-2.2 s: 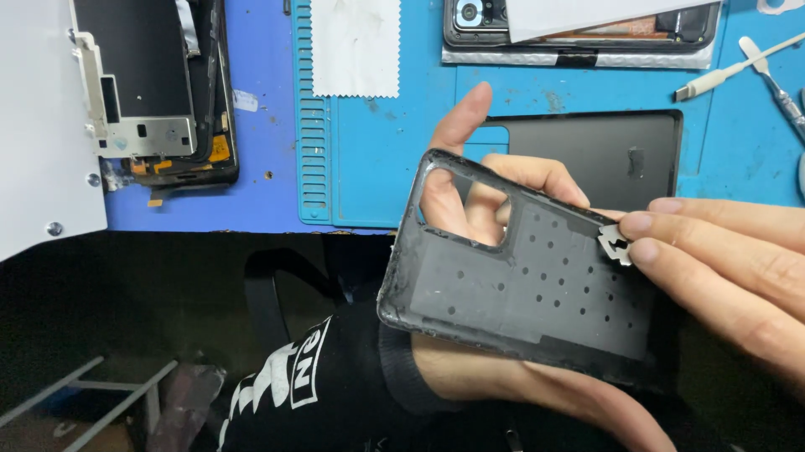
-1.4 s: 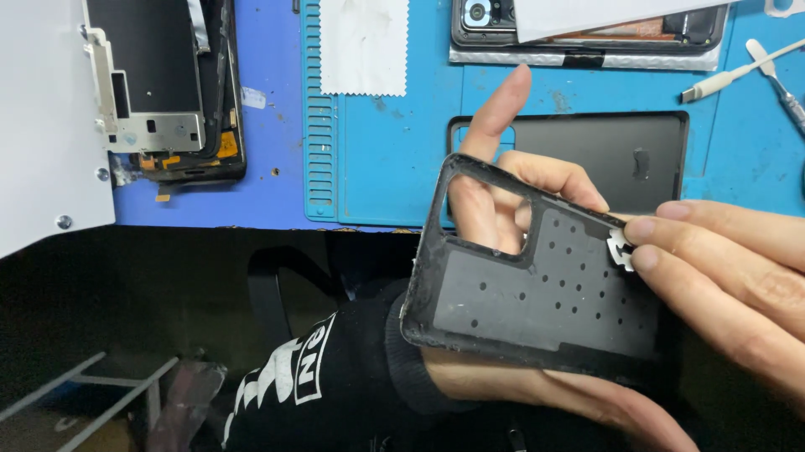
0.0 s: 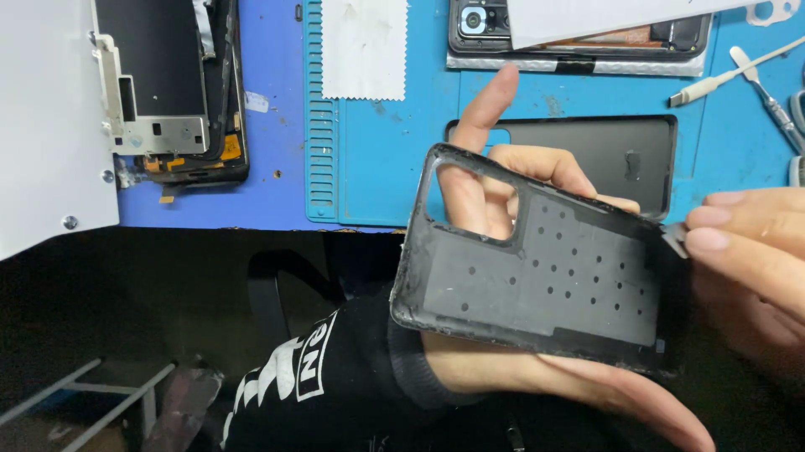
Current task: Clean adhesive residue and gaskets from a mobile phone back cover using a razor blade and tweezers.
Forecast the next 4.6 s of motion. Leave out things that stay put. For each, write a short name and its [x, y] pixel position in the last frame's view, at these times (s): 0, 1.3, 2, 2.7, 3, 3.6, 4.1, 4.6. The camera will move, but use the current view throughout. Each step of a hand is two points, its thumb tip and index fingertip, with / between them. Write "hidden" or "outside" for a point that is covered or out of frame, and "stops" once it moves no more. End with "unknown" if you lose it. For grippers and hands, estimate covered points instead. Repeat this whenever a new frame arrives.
black phone back cover with grey perforated pad: [543, 266] [556, 299] [536, 261] [540, 254] [549, 255] [557, 256] [549, 262] [562, 267]
razor blade: [675, 239] [644, 245] [613, 216] hidden hidden hidden [638, 229] [628, 221]
left hand: [610, 446]/[542, 189] [622, 412]/[527, 105] [683, 438]/[556, 132] [615, 398]/[528, 148] [650, 382]/[528, 147] [664, 387]/[534, 151] [672, 386]/[511, 131] [669, 331]/[526, 114]
right hand: [696, 240]/[703, 222] [658, 313]/[680, 244] [638, 250]/[610, 207] [640, 244]/[602, 202] [654, 259]/[606, 206] [640, 260]/[622, 208] [693, 275]/[674, 220] [674, 289]/[642, 222]

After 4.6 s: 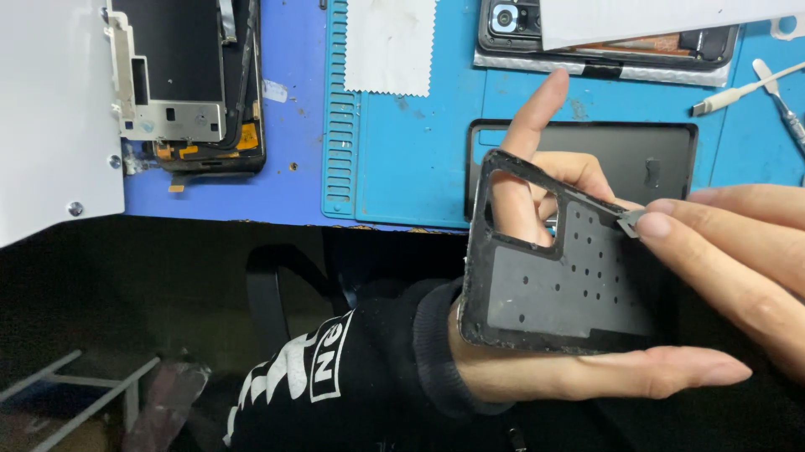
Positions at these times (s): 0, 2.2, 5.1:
black phone back cover with grey perforated pad: [570, 264] [565, 271] [524, 246]
left hand: [677, 326]/[537, 115] [584, 271]/[653, 251] [672, 408]/[536, 172]
right hand: [673, 290]/[647, 223] [708, 276]/[682, 234] [725, 256]/[731, 204]

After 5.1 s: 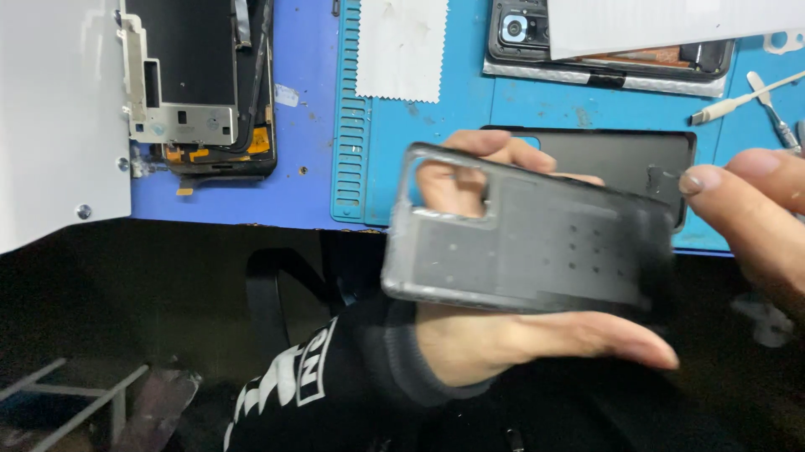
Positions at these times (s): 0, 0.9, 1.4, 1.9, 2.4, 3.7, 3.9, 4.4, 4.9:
black phone back cover with grey perforated pad: [528, 241] [287, 192] [311, 182] [297, 190] stops
razor blade: hidden [687, 162] [661, 160] [647, 150] [659, 157] [660, 160] [660, 162] [626, 168] [622, 161]
thin black adhesive gasket strip: hidden [640, 174] [617, 177] [603, 173] hidden [595, 183] [596, 185] [585, 168] [584, 157]
left hand: [672, 399]/[537, 168] [303, 258]/[215, 205] [338, 258]/[202, 165] [537, 206]/[564, 156] [578, 176]/[568, 178] [541, 168]/[549, 159] [536, 192]/[561, 139] [514, 185]/[530, 154] [556, 234]/[550, 172]
right hand: [711, 253]/[718, 202] [708, 193]/[640, 179] [684, 201]/[615, 177] [668, 195]/[600, 174] [700, 197]/[621, 186] [675, 197]/[626, 193] [677, 206]/[623, 183] [656, 195]/[610, 163] [652, 167]/[614, 149]

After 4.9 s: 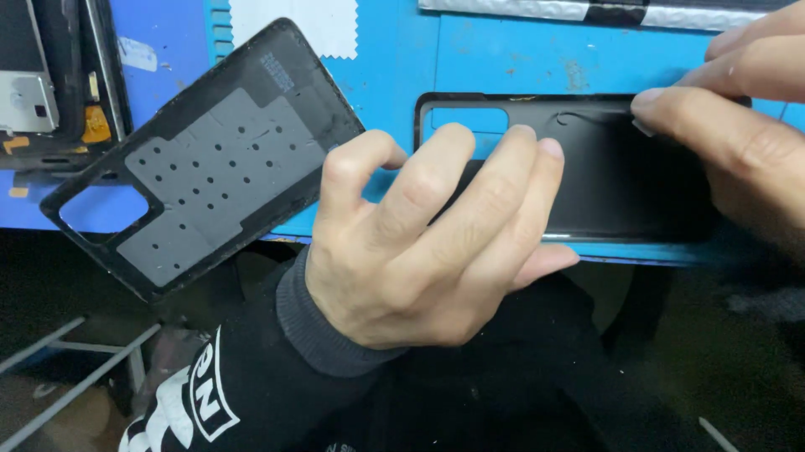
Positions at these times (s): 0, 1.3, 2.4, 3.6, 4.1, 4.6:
razor blade: [646, 124] [655, 114] hidden [669, 139] stops
thin black adhesive gasket strip: [594, 118] [601, 101] hidden [619, 121] stops
left hand: [537, 241]/[532, 152] [511, 237]/[521, 197] [469, 265]/[473, 204] [578, 268]/[568, 165] [575, 270]/[574, 160] [578, 275]/[565, 175]
right hand: [687, 131]/[636, 108] [687, 110]/[645, 96] [710, 148]/[644, 111] [722, 181]/[659, 129] [718, 198]/[662, 130] [704, 192]/[662, 133]

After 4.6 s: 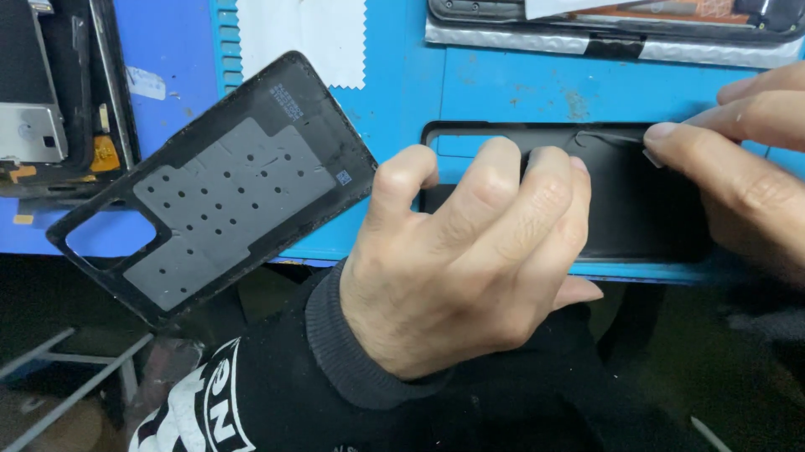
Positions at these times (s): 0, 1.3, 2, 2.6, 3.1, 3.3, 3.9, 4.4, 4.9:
razor blade: [657, 154] [666, 153] [665, 152] [667, 152] [671, 150] [671, 150] [715, 107] stops
thin black adhesive gasket strip: [610, 137] [621, 135] [632, 135] [642, 135] [639, 130] [636, 131] stops
left hand: [570, 282]/[553, 186] [573, 284]/[567, 154] [563, 217]/[551, 169] [545, 204]/[529, 164] [551, 263]/[545, 159] [540, 251]/[545, 149] [546, 263]/[547, 136] [537, 270]/[542, 141] [533, 268]/[533, 149]
right hand: [691, 199]/[647, 144] [703, 199]/[656, 142] [703, 199]/[660, 140] [700, 190]/[665, 139] [702, 197]/[666, 137] [703, 187]/[659, 143] [693, 170]/[659, 141] [685, 171]/[646, 142] [675, 163]/[655, 139]

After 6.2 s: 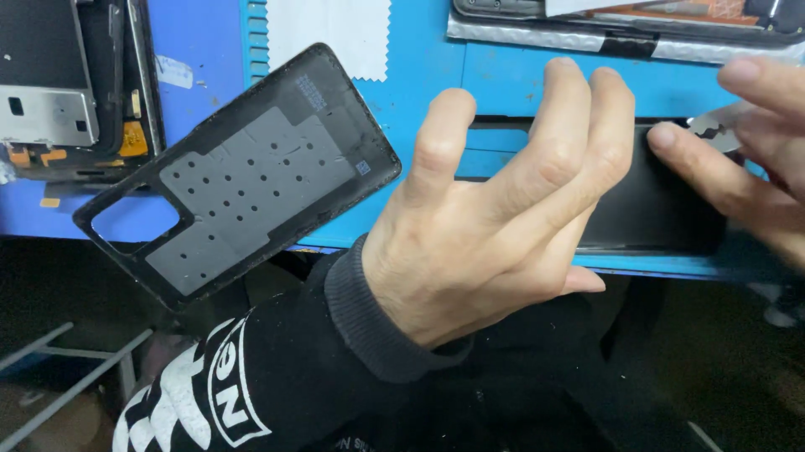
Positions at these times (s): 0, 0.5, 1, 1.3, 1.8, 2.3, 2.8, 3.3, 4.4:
thin black adhesive gasket strip: hidden [644, 120] [644, 120] [648, 120] [603, 125] [601, 128] [600, 124] stops
left hand: [530, 258]/[513, 162] [535, 263]/[511, 165] [541, 265]/[536, 148] [568, 281]/[547, 145] [562, 267]/[554, 177] [551, 261]/[537, 176] [552, 261]/[532, 188] [560, 258]/[541, 171] [539, 123]/[542, 121]

